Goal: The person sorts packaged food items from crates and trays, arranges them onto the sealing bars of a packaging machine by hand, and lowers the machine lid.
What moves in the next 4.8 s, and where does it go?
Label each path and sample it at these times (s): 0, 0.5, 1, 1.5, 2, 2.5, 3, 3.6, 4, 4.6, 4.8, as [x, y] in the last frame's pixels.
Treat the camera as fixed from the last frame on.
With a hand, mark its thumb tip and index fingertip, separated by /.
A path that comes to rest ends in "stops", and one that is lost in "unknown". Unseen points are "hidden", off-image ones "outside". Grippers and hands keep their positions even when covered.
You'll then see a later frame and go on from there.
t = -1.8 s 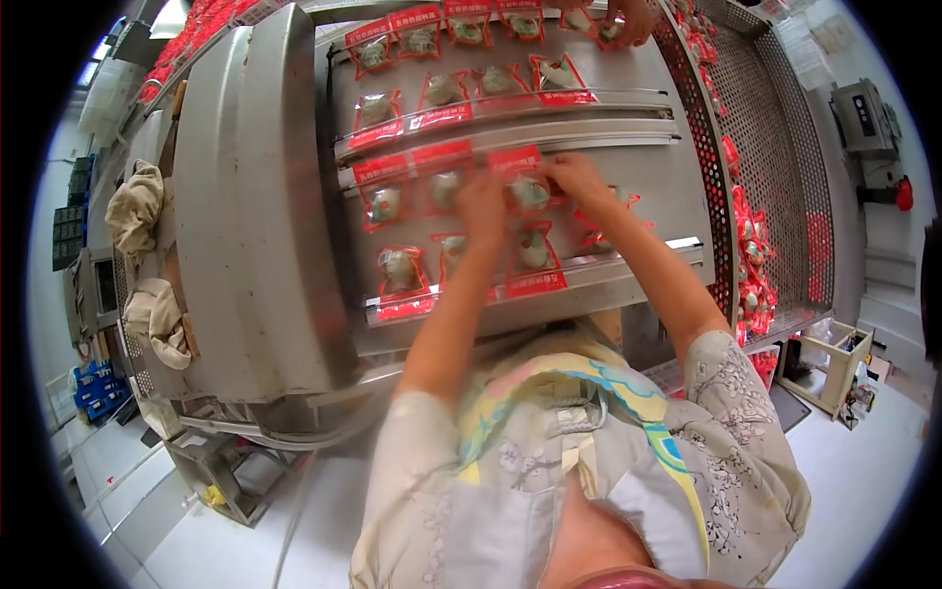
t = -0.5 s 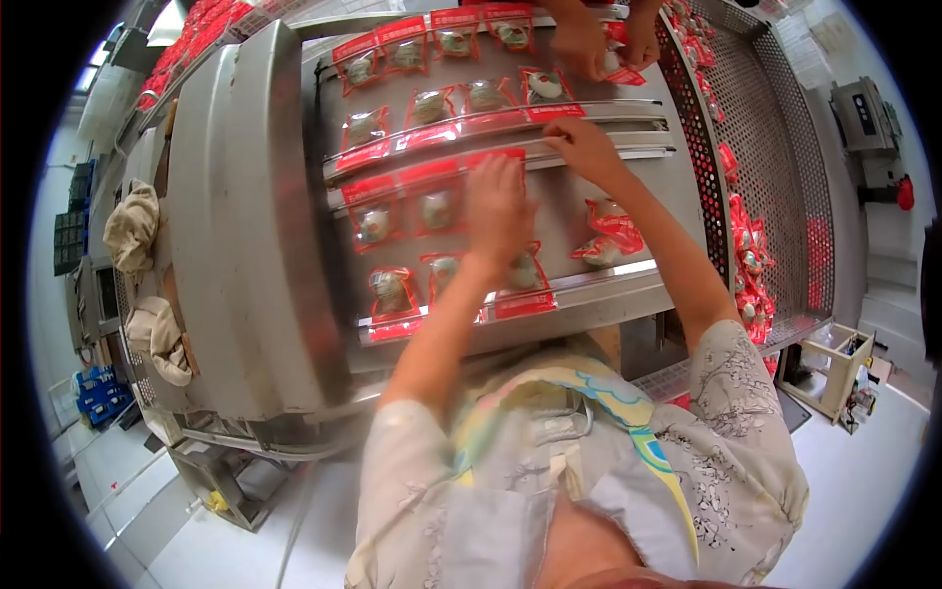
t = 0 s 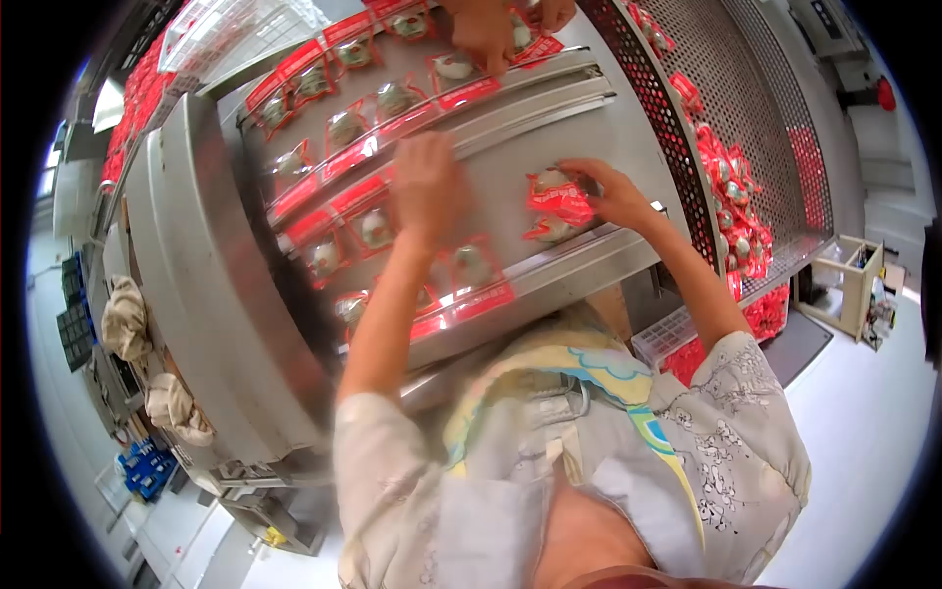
red-edged egg packet: [559, 191] [540, 148] [518, 153] [518, 168] [515, 163] [497, 155] [484, 151] [494, 155] stops
red-edged egg packet: [553, 228] [553, 228] [553, 228] [553, 228] [553, 228] [553, 228] [553, 228] [548, 214] [584, 167] [580, 161] [578, 157]
left hand: [457, 162]/[454, 134] [527, 144]/[519, 139] [490, 148]/[498, 148] [486, 179]/[492, 181] [482, 173]/[491, 171] [523, 170]/[464, 155] [507, 181]/[509, 150] [480, 117]/[472, 118] [556, 162]/[546, 139] [550, 147]/[557, 156] [545, 144]/[560, 147]
right hand: [587, 194]/[566, 163] [561, 150]/[559, 144] [536, 133]/[535, 143] [529, 146]/[540, 157] [523, 139]/[533, 149] [519, 136]/[524, 151] [500, 112]/[508, 107] [575, 208]/[571, 202] [607, 140]/[597, 151] [589, 128]/[596, 144] [580, 125]/[591, 142]

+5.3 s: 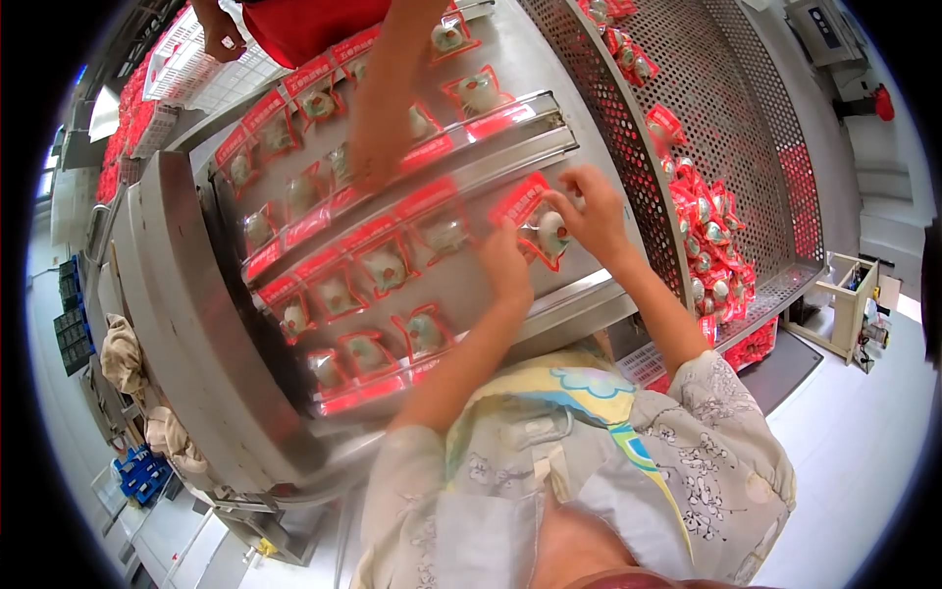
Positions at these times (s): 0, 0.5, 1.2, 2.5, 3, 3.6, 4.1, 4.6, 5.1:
red-edged egg packet: [539, 222] [563, 221] [532, 213] [506, 195] stops
left hand: [503, 217]/[519, 221] [518, 206]/[529, 202] [496, 211]/[507, 212] [529, 236]/[527, 209] [487, 366]/[487, 349] [447, 376]/[456, 366] [462, 391]/[470, 379] [504, 385]/[512, 376] [522, 437]/[533, 425]
right hand: [543, 200]/[558, 184] [588, 204]/[571, 196] [539, 188]/[545, 197] [509, 147]/[517, 143] [618, 260]/[616, 241] [584, 357]/[590, 348] [516, 470]/[511, 468] [513, 577]/[511, 578] [472, 556]/[477, 565]

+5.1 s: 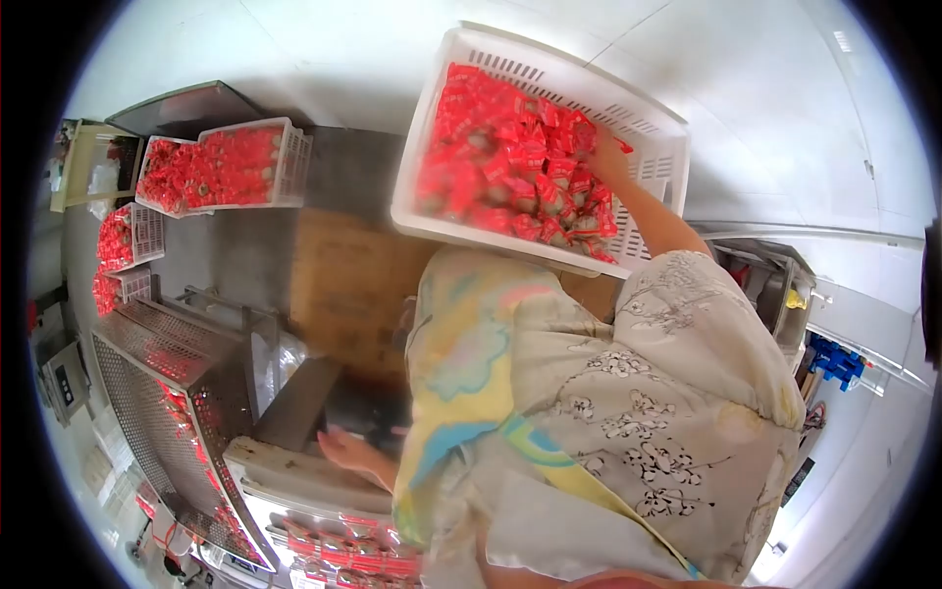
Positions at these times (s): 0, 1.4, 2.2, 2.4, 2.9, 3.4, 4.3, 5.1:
red-edged egg packet: hidden [248, 384] [325, 518] [318, 511] [309, 525] [320, 507] [320, 516] [325, 518]
red-edged egg packet: [601, 144] [252, 394] [274, 510] [271, 527] [272, 530] [272, 530] [272, 530] [270, 513]
left hand: [332, 430]/[318, 433] [270, 446]/[275, 416] [331, 548]/[326, 539] [323, 542]/[318, 531] [309, 546]/[313, 537] [336, 523]/[339, 531] [328, 531]/[331, 542] [275, 507]/[280, 498]
right hand: [587, 150]/[596, 126] [248, 395]/[238, 414] [268, 514]/[269, 518] [267, 534]/[266, 537] [300, 539]/[301, 531] [309, 517]/[303, 511] [301, 533]/[297, 525] [264, 507]/[259, 496]

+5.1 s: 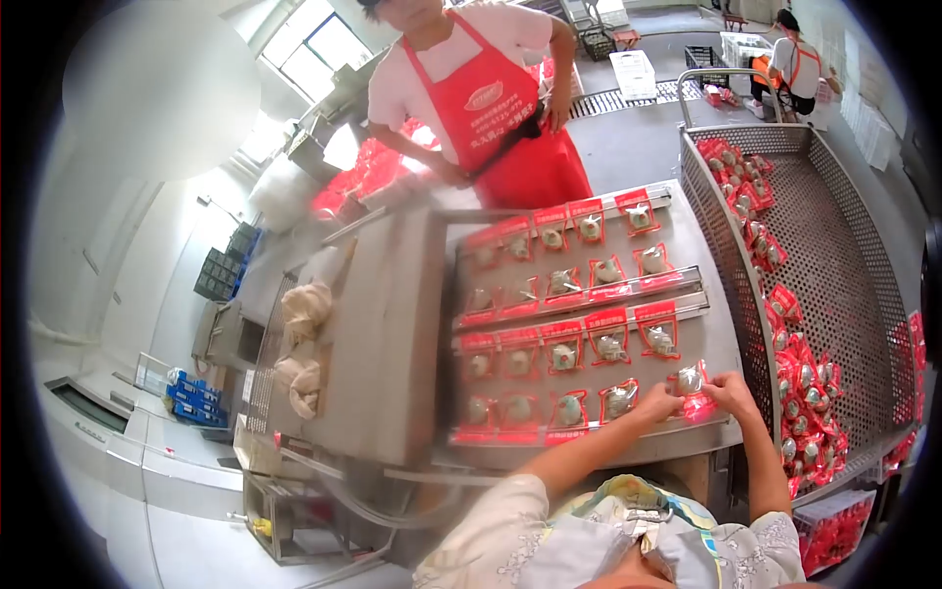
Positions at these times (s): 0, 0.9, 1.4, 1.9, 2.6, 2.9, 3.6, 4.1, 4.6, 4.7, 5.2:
red-edged egg packet: [692, 390] [685, 392] [671, 378] [674, 387] [675, 395] [672, 397] [672, 397] [672, 397] [672, 397] [672, 397] hidden
steel vacuum sealer lid with handle: [341, 342] [341, 342] [341, 342] [341, 342] [341, 342] [341, 342] [341, 342] [341, 342] [341, 342] [341, 342] [330, 364]
left hand: [684, 400]/[680, 399] [675, 407]/[676, 388] [658, 398]/[648, 382] [661, 410]/[652, 381] [674, 431]/[681, 419] [657, 437]/[661, 422] [510, 534]/[509, 525] [459, 549]/[455, 545] [447, 548]/[443, 545] [446, 551]/[442, 545] [472, 558]/[467, 549]
right hand: [702, 388]/[709, 392] [700, 398]/[704, 401] [683, 384]/[692, 384] [691, 405]/[694, 399] [690, 396]/[699, 395] [686, 416]/[690, 402] [467, 500]/[462, 492] [282, 401]/[287, 371] [364, 498]/[364, 494] [354, 499]/[350, 494] [334, 477]/[339, 472]

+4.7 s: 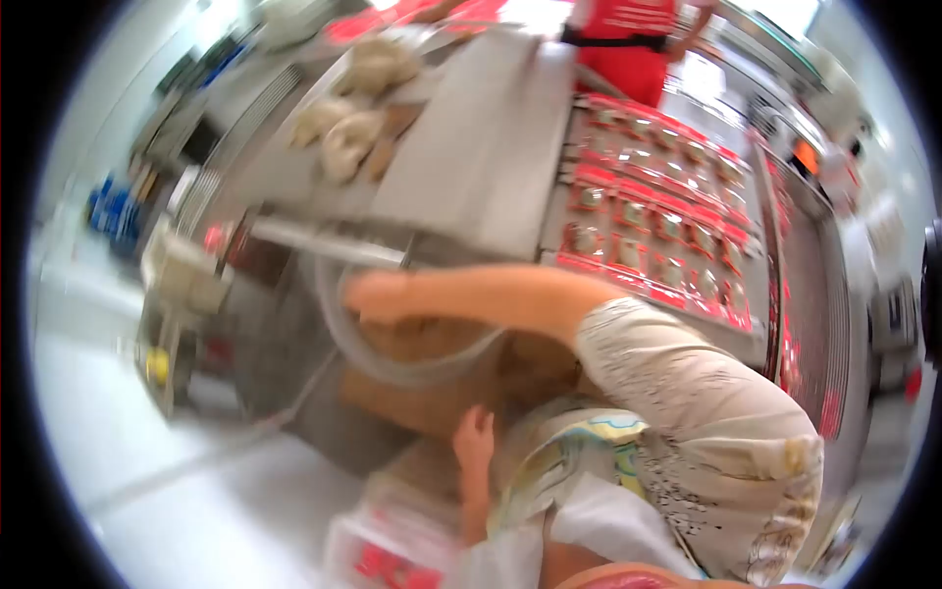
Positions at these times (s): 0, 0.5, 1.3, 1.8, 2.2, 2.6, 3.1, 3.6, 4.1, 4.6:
steel vacuum sealer lid with handle: [412, 133] [417, 120] [622, 88] [677, 199] [665, 206] [656, 201] [646, 174] stops
bunch of sealed red egg packets: hidden hidden hidden [388, 207] [388, 207] [388, 207] [388, 207] [368, 205] [371, 201] [378, 180]
left hand: [490, 413]/[480, 405] [544, 421]/[535, 409] [468, 225]/[482, 186] [654, 334]/[652, 329] [655, 343]/[652, 339] [646, 377]/[663, 330] [339, 236]/[319, 219] [344, 190]/[330, 160] [348, 167]/[354, 172] [336, 154]/[355, 154]
right hand: [369, 317]/[361, 309] [381, 265]/[388, 259] [671, 313]/[693, 269] [736, 372]/[752, 355] [717, 368]/[730, 359] [730, 366]/[734, 356] [428, 257]/[442, 214] [404, 204]/[433, 187] [405, 167]/[417, 186] [383, 161]/[392, 163]

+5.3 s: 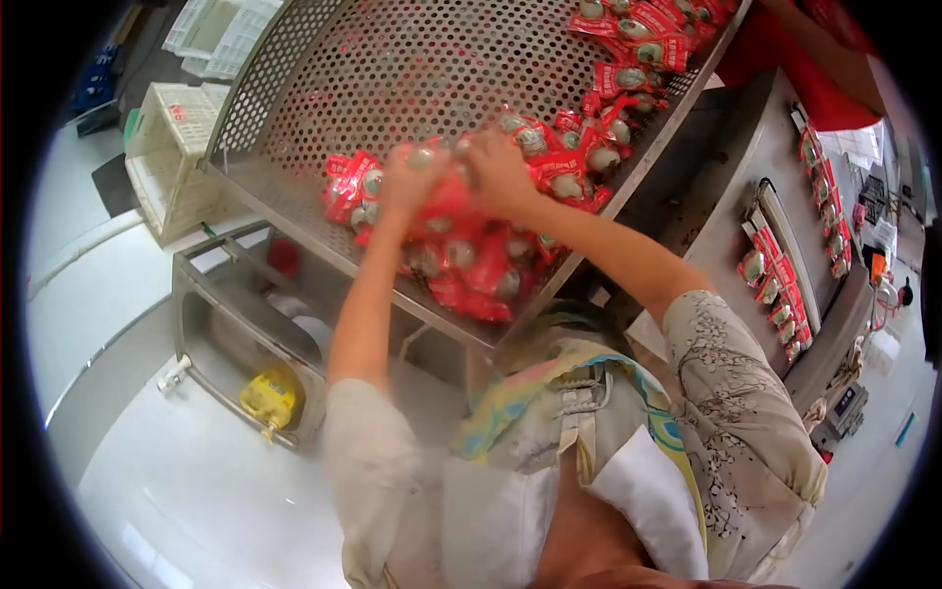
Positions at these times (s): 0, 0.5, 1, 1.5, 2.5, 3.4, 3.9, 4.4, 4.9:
bunch of sealed red egg packets: [776, 287] [776, 287] [775, 302] [773, 306] [656, 179] [558, 89] hidden hidden hidden
left hand: [446, 154]/[407, 148] [505, 128]/[457, 95] [772, 316]/[794, 290] [769, 318]/[788, 304] [668, 202]/[667, 195] [564, 108]/[537, 77] [698, 301]/[701, 269] [639, 504]/[649, 504] [598, 542]/[615, 540]
right hand: [458, 198]/[464, 154] [669, 276]/[696, 233] [790, 327]/[805, 331] [777, 342]/[790, 340] [718, 221]/[729, 185] [575, 212]/[582, 203] [640, 461]/[640, 452] [609, 523]/[612, 524] [588, 526]/[577, 537]

